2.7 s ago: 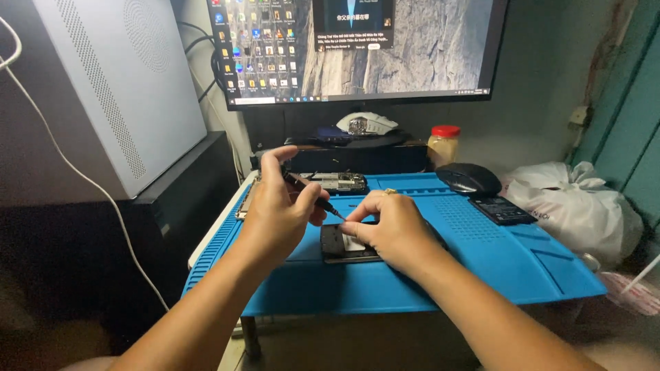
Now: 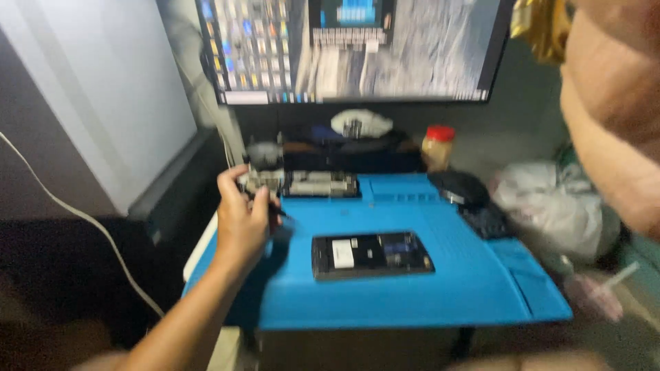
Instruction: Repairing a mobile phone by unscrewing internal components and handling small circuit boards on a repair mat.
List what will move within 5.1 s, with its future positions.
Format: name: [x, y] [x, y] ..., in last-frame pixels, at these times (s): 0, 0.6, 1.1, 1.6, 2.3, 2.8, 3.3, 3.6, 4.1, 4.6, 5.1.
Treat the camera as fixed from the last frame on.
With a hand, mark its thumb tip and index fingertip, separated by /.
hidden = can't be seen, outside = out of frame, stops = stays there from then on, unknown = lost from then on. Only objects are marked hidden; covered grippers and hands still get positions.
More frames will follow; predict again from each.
black precision screwdriver: [266, 203] [266, 211] [267, 208] [283, 207] [297, 213] [313, 210] stops
left hand: [264, 192]/[249, 173] [263, 196]/[248, 175] [263, 193]/[250, 174] [286, 190]/[261, 166] [307, 206]/[290, 177] [322, 206]/[318, 169] [319, 202]/[328, 166] [326, 202]/[335, 168] [319, 201]/[331, 165] [317, 204]/[327, 166] [317, 208]/[328, 167]

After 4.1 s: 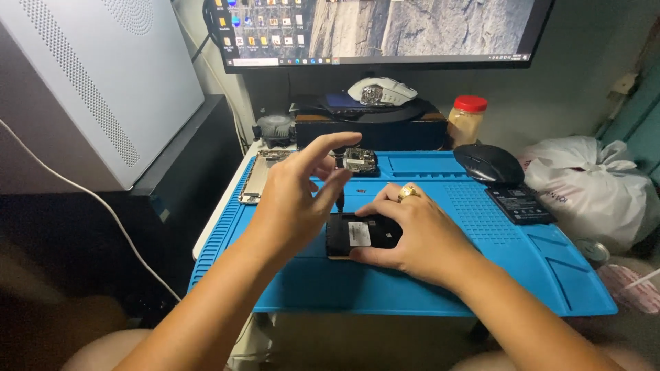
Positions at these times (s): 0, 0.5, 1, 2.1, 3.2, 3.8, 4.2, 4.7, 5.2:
black precision screwdriver: [339, 185] [338, 183] [338, 182] [332, 181] [265, 179] [323, 189] [324, 191] stops
left hand: [341, 171]/[356, 131] [339, 175]/[352, 131] [339, 179]/[352, 134] [334, 188]/[335, 127] [265, 176]/[246, 150] [314, 179]/[295, 159] [318, 186]/[295, 159] [323, 186]/[303, 160] [323, 188]/[303, 161]
right hand: [350, 257]/[361, 219] [349, 256]/[360, 219] [351, 262]/[360, 220] [353, 257]/[351, 216] [351, 247]/[353, 218] [361, 226]/[358, 212] [366, 224]/[365, 220] stops

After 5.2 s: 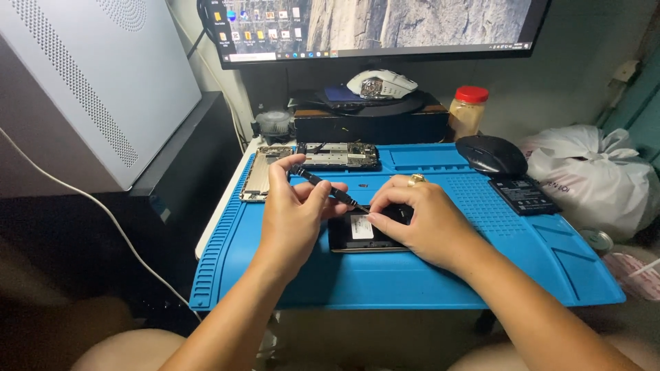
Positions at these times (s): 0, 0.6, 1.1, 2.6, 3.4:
black precision screwdriver: [329, 190] [330, 189] [328, 188] [310, 168] [341, 174]
left hand: [325, 185]/[304, 158] [323, 183]/[301, 157] [321, 182]/[300, 157] [312, 162]/[288, 122] [343, 167]/[340, 127]
right hand: [371, 218]/[374, 221] [374, 212]/[374, 221] [372, 208]/[374, 218] [375, 214]/[371, 205] [382, 209]/[371, 207]

